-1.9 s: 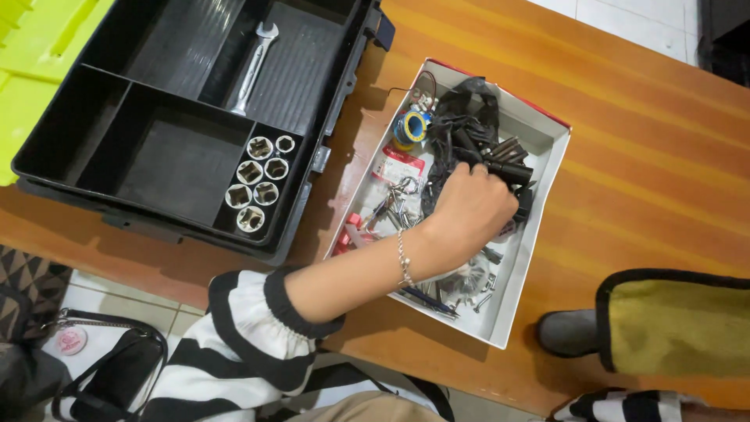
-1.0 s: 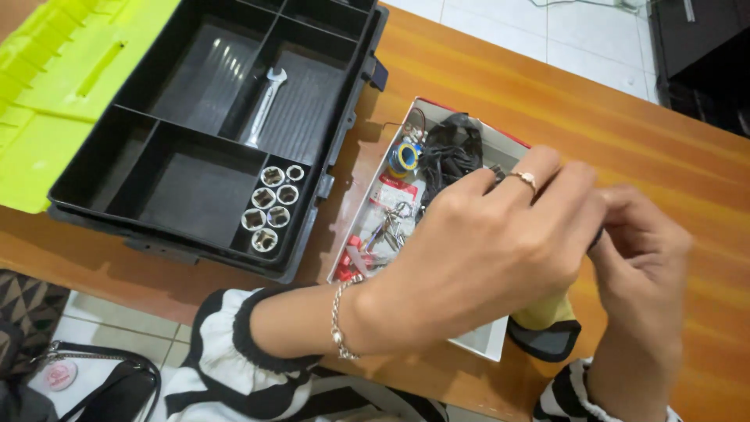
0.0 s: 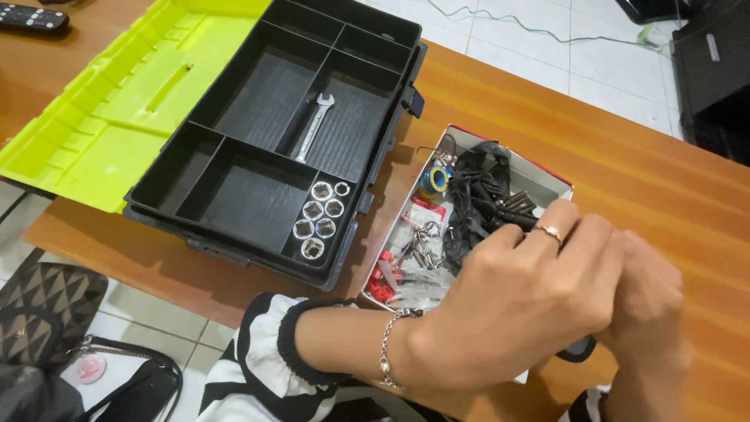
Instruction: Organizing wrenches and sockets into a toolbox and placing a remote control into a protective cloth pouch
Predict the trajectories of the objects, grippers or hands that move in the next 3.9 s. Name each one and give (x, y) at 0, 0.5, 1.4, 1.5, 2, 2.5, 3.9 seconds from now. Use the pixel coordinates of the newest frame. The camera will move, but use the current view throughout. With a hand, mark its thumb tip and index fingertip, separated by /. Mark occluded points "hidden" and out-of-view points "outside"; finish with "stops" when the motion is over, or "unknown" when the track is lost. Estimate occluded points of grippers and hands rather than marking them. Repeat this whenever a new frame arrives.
yellow and gray cloth with black trim: (577, 348) (570, 296) (587, 307) (587, 309) (573, 321) (551, 331) (557, 312)
left hand: (593, 235)/(577, 275) (509, 202)/(510, 244) (613, 236)/(582, 225) (568, 243)/(566, 239) (531, 244)/(553, 247) (509, 244)/(513, 259) (534, 229)/(528, 250)
right hand: (611, 264)/(597, 255) (603, 249)/(597, 218) (636, 234)/(609, 238) (640, 237)/(613, 243) (590, 254)/(578, 242) (559, 261)/(547, 245) (565, 267)/(558, 267)

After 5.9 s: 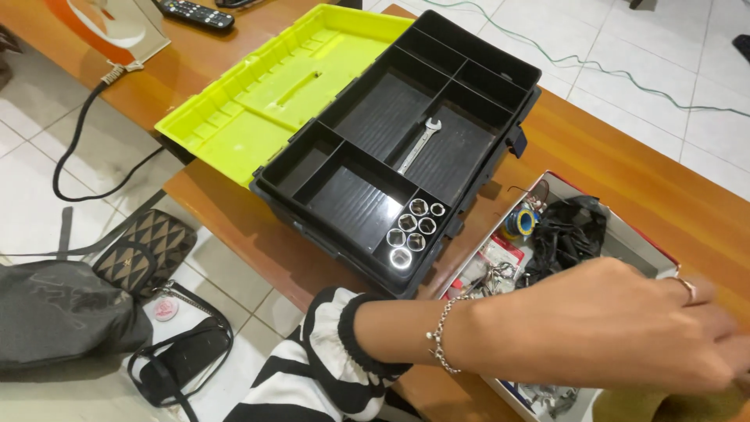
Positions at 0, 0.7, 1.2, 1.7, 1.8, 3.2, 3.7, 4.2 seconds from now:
yellow and gray cloth with black trim: hidden hidden outside (667, 402) (659, 402) hidden hidden outside
slim gray steel wrench: hidden hidden hidden (694, 323) (679, 319) hidden hidden hidden
left hand: (707, 328)/(697, 346) (706, 309)/(685, 347) (710, 309)/(685, 325) (633, 268)/(649, 282) (635, 275)/(642, 275) (692, 329)/(661, 346) (699, 377)/(666, 358) (679, 366)/(661, 370)

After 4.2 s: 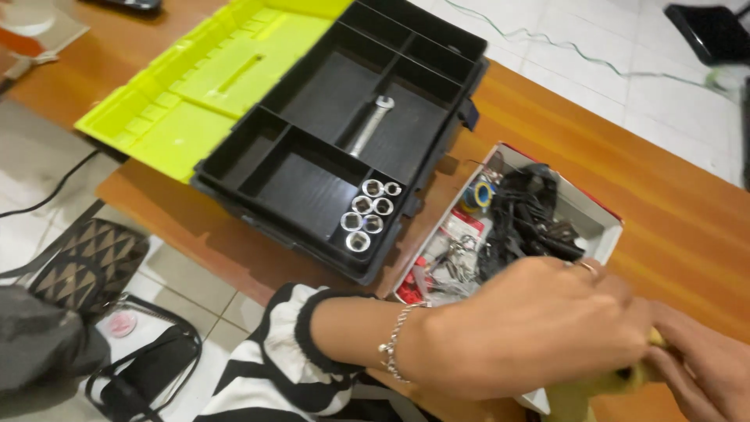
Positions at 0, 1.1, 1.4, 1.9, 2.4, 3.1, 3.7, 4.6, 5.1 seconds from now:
yellow and gray cloth with black trim: (586, 393) (613, 412) (614, 384) (651, 353) (615, 365) (604, 344) (546, 318) (605, 335) (638, 362)
slim gray steel wrench: hidden hidden hidden hidden (615, 302) (527, 300) (435, 102) hidden hidden
left hand: (626, 322)/(610, 328) (645, 326)/(618, 342) (591, 309)/(596, 319) (564, 254)/(560, 274) (584, 299)/(574, 301) (484, 271)/(479, 280) (404, 128)/(420, 112) (415, 176)/(449, 137) (475, 281)/(484, 290)
right hand: (639, 349)/(620, 327) (647, 374)/(637, 382) (643, 344)/(635, 351) (715, 302)/(691, 287) (641, 314)/(620, 322) (692, 268)/(661, 248) (572, 283)/(545, 286) (668, 294)/(637, 290) unknown

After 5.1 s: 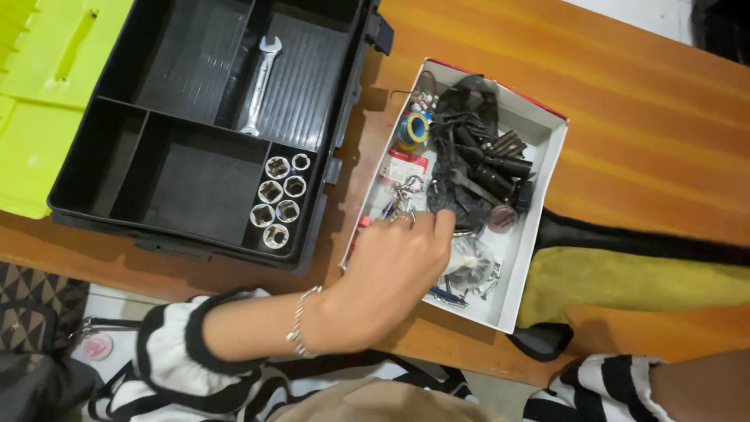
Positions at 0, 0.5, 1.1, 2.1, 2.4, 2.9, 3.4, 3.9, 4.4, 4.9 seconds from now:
yellow and gray cloth with black trim: (589, 269) (621, 284) (580, 274) (583, 369) (565, 341) (557, 302) (541, 277) (534, 280) (552, 263) (540, 269)
dark open-end wrench: (476, 189) (476, 189) hidden hidden hidden (488, 288) (530, 246) (549, 217) (553, 206) (539, 215)
left hand: (419, 235)/(429, 243) (471, 192)/(471, 190) (460, 201)/(468, 212) (541, 319)/(543, 342) (487, 300)/(500, 304) (399, 247)/(416, 266) (520, 225)/(492, 226) (563, 217)/(534, 198) (546, 226)/(517, 198) (542, 226)/(497, 218)

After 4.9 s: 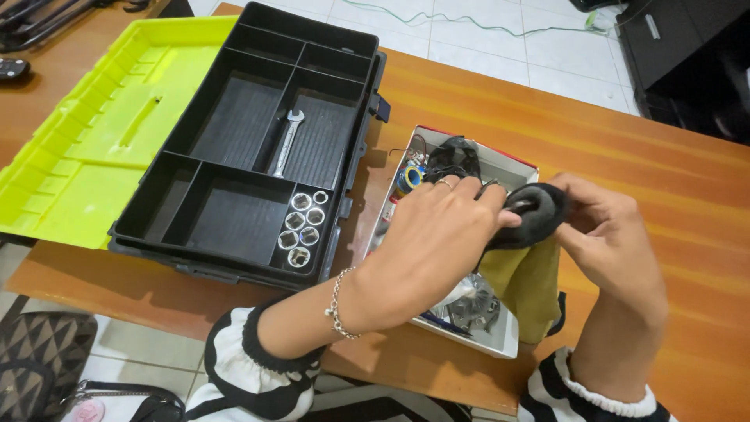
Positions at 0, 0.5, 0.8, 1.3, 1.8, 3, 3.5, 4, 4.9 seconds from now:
yellow and gray cloth with black trim: (524, 264) (560, 250) (546, 258) (528, 273) (546, 263) (516, 278) (523, 277) (524, 277) (523, 284)
dark open-end wrench: (512, 206) (517, 203) (513, 209) (496, 220) (496, 227) hidden (500, 206) (501, 203) hidden
left hand: (517, 219)/(482, 217) (503, 214)/(472, 224) (495, 214)/(465, 233) (500, 234)/(467, 235) (456, 226)/(434, 232) (451, 227)/(468, 225) (494, 199)/(485, 193) (491, 201)/(489, 193) (469, 217)/(506, 207)
right hand: (540, 216)/(533, 213) (621, 202)/(611, 184) (578, 212)/(572, 198) (529, 229)/(522, 222) (581, 213)/(577, 207) (507, 235)/(501, 227) (523, 246)/(513, 230) (537, 233)/(529, 225) (523, 235)/(498, 225)

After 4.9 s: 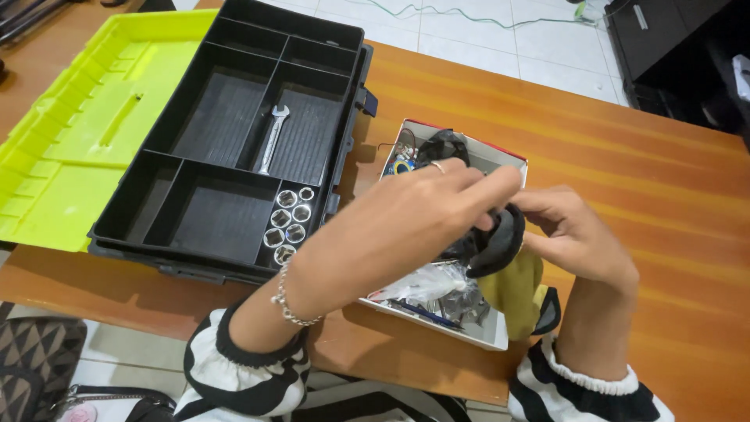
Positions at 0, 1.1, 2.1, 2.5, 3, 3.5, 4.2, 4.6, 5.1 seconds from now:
yellow and gray cloth with black trim: (511, 279) (515, 297) (506, 290) (512, 296) (538, 268) (526, 288) (535, 255) (522, 250) (515, 261)
dark open-end wrench: hidden (487, 213) (492, 207) (515, 206) (516, 222) (517, 236) (523, 196) (512, 190) (499, 202)
left hand: (454, 212)/(490, 203) (499, 183)/(493, 217) (484, 194)/(476, 203) (524, 227)/(541, 181) (482, 215)/(534, 203) (462, 235)/(531, 171) (511, 220)/(473, 220) (489, 203)/(462, 213) (453, 210)/(464, 220)
right hand: (509, 229)/(485, 220) (511, 268)/(501, 257) (500, 253)/(503, 260) (508, 243)/(510, 248) (560, 210)/(546, 207) (553, 232)/(550, 239) (565, 177)/(578, 183) (570, 187)/(557, 182) (562, 217)/(510, 192)

